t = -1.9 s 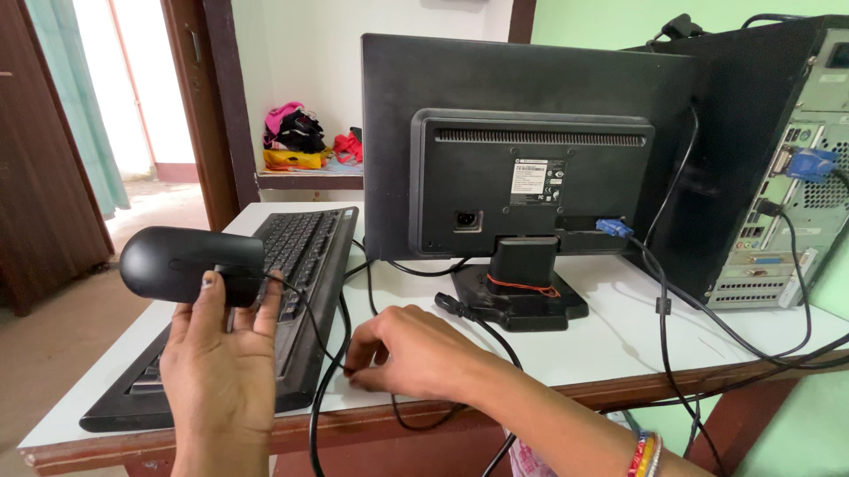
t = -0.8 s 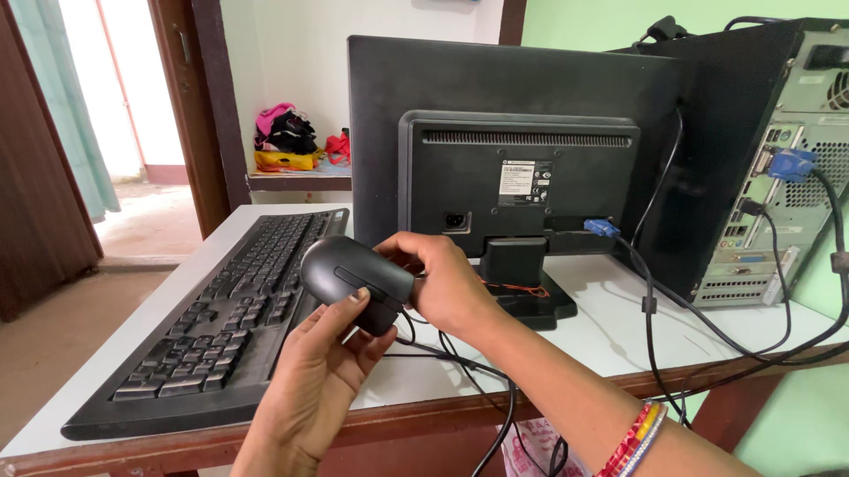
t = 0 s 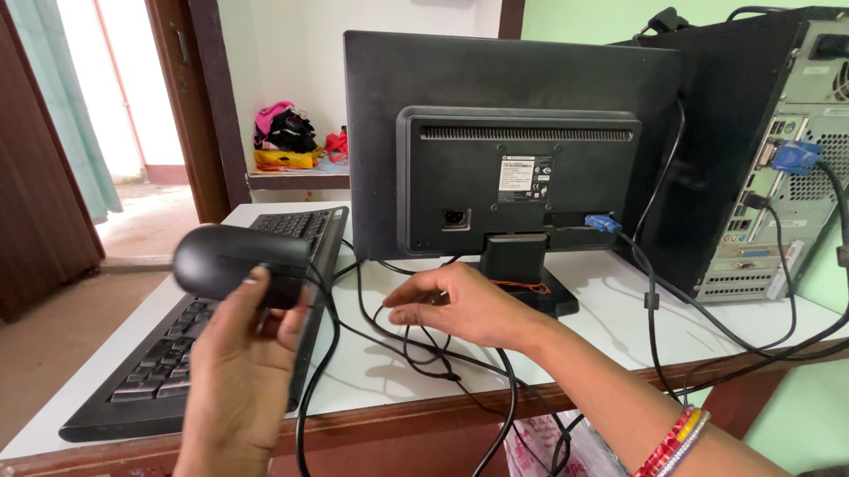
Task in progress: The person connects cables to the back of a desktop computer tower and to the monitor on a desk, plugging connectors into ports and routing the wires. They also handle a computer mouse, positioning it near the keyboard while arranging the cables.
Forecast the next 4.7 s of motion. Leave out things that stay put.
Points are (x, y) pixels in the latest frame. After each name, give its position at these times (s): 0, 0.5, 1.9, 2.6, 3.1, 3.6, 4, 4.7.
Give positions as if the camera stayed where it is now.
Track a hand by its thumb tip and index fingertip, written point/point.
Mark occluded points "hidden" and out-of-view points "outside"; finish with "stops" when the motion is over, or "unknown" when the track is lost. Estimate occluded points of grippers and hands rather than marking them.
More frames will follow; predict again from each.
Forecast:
black computer mouse: (241, 265) (312, 271) (373, 321) (377, 325) (367, 317) (373, 319) (355, 322) (355, 322)
thin black USB mouse cable: (398, 318) (416, 342) (417, 318) (437, 284) (415, 337) (439, 311) (427, 328) (482, 366)
left hand: (253, 277)/(268, 274) (330, 287)/(330, 284) (393, 338)/(331, 298) (406, 363)/(353, 291) (383, 336)/(345, 296) (398, 344)/(362, 299) (447, 340)/(403, 279) (416, 326)/(415, 299)
right hand: (391, 318)/(385, 307) (416, 380)/(403, 354) (411, 304)/(408, 297) (438, 281)/(435, 275) (425, 341)/(415, 328) (428, 308)/(427, 296) (427, 313)/(418, 306) (547, 388)/(541, 372)

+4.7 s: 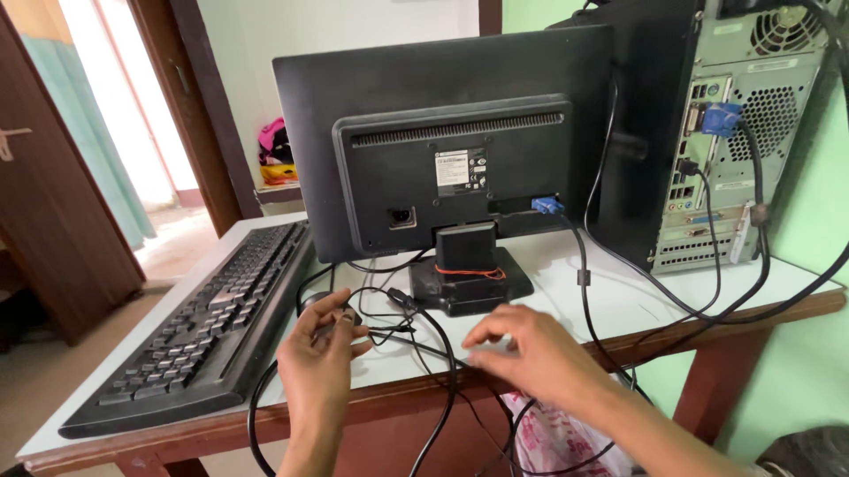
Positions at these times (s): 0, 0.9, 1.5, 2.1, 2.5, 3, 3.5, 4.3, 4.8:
thin black USB mouse cable: (411, 344) (461, 359) (506, 383) (538, 329) (594, 319) (570, 350) (752, 305) (734, 217) (729, 166)
left hand: (348, 313)/(350, 289) (426, 346)/(419, 334) (440, 360)/(450, 320) (455, 357)/(452, 327) (557, 347)/(545, 254) (529, 332)/(530, 302) (672, 371)/(662, 339) (736, 220)/(715, 198) (697, 144)/(672, 140)
right hand: (471, 362)/(470, 347) (494, 422)/(484, 369) (544, 387)/(540, 379) (621, 359)/(627, 343) (622, 346)/(624, 328) (669, 304)/(670, 291) (828, 249)/(811, 223) (737, 220)/(737, 195) (733, 162)/(761, 139)

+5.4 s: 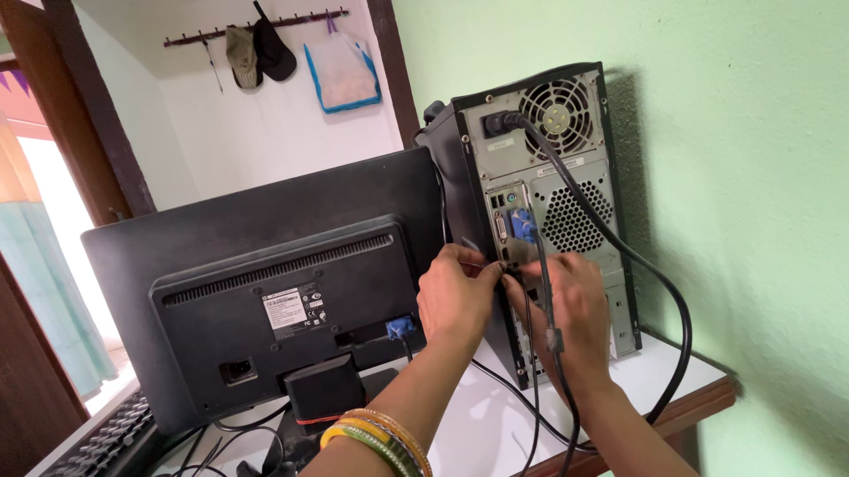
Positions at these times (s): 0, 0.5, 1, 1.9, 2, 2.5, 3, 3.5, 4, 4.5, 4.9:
thin black USB mouse cable: (520, 285) (516, 282) (515, 284) (514, 291) (513, 295) (498, 339) (451, 370) (359, 412) (238, 414) outside outside
left hand: (497, 267)/(477, 266) (494, 266)/(473, 267) (492, 268)/(474, 269) (489, 279)/(481, 285) (494, 291)/(494, 305) (494, 349)/(499, 333) (443, 385)/(456, 361) (357, 433)/(371, 409) outside/(251, 465) outside outside
right hand: (509, 283)/(531, 270) (506, 282)/(526, 275) (505, 281)/(521, 277) (507, 290)/(524, 284) (505, 294)/(523, 289) (510, 324)/(512, 307) (548, 301)/(551, 281) (338, 419)/(349, 418) (229, 423)/(234, 394) (114, 471)/(128, 448) outside/(181, 459)

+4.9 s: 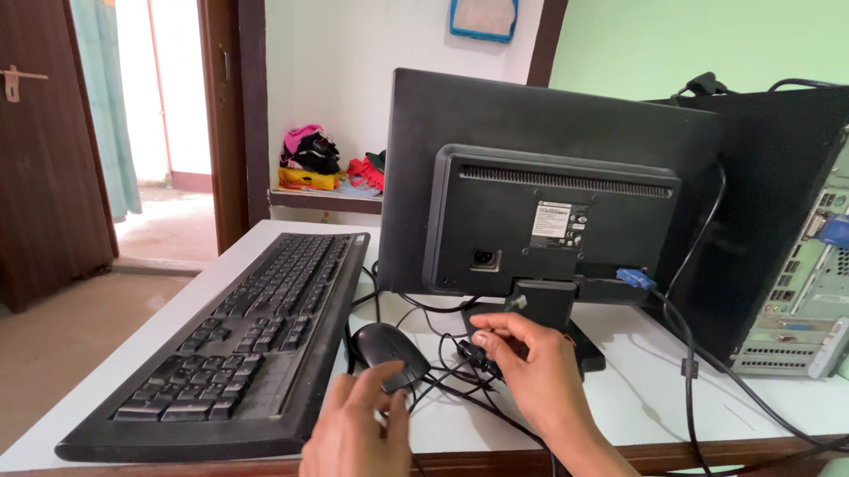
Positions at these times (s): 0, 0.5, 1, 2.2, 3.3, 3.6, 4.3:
thin black USB mouse cable: (458, 355) (464, 372) (465, 389) (485, 368) (497, 373) (494, 364) (469, 364)
thick black monitor power cable: (472, 355) (472, 355) (472, 355) (518, 363) (511, 282) (518, 260) (502, 275)
left hand: (403, 397)/(394, 362) (427, 418)/(427, 386) (436, 421)/(432, 389) (482, 379)/(470, 371) (533, 385)/(519, 348) (529, 378)/(525, 354) (503, 375)/(494, 310)
right hand: (480, 339)/(478, 324) (481, 354)/(483, 341) (536, 366)/(530, 353) (539, 382)/(546, 385) (542, 318)/(535, 322) (538, 286)/(540, 295) (511, 297)/(526, 307)

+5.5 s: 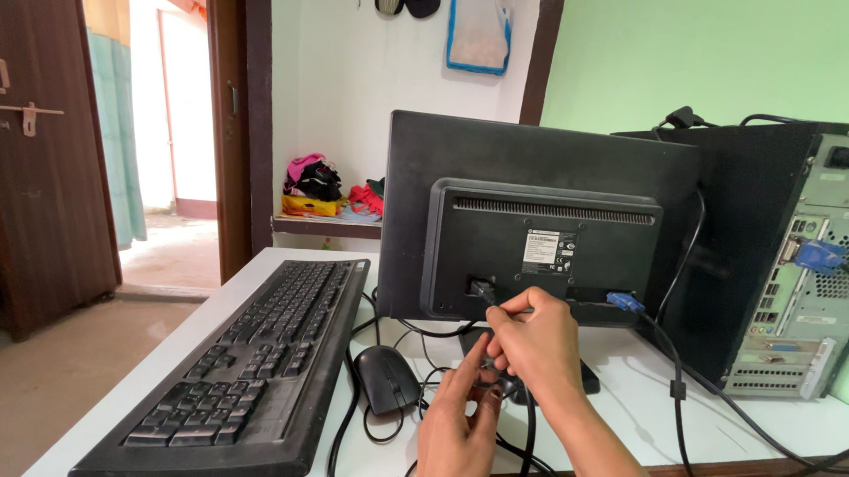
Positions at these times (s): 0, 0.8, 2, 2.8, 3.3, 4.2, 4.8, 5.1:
thin black USB mouse cable: (458, 387) (464, 393) (482, 397) (504, 408) stops
thick black monitor power cable: (488, 297) (488, 297) (489, 309) (487, 336) (484, 333) (491, 308) (494, 318) (487, 310)
left hand: (497, 394)/(482, 332) (502, 396)/(494, 341) (501, 397)/(489, 344) (445, 328)/(410, 285) (466, 337)/(433, 293) (460, 339)/(432, 290) stops
right hand: (492, 310)/(500, 319) (502, 298)/(489, 290) (486, 312)/(482, 292) (496, 303)/(491, 296) (497, 305)/(492, 298) (500, 305)/(494, 289) (498, 312)/(489, 295) (497, 305)/(490, 298)

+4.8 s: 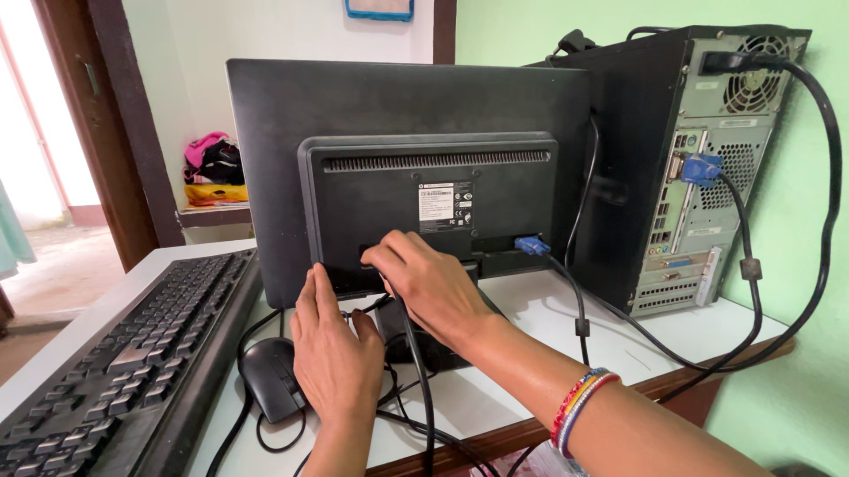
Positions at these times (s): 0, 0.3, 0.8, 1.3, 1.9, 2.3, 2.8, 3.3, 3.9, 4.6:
thick black monitor power cable: (391, 285) (382, 278) (384, 272) (384, 276) (388, 279) (388, 276) (383, 276) (381, 272) stops
left hand: (359, 316)/(315, 267) (355, 318)/(316, 265) (354, 319)/(317, 267) (353, 318)/(317, 267) (356, 320)/(317, 266) (357, 319)/(316, 266) (357, 320)/(316, 268) (358, 321)/(317, 267) (356, 323)/(318, 269) (360, 287)/(344, 236)
right hand: (389, 278)/(374, 262) (387, 271)/(377, 264) (391, 269)/(379, 249) (390, 273)/(380, 263) (387, 273)/(384, 267) (388, 271)/(388, 266) (388, 271)/(384, 264) (402, 280)/(388, 254) (457, 344)/(451, 318) (493, 348)/(492, 339)

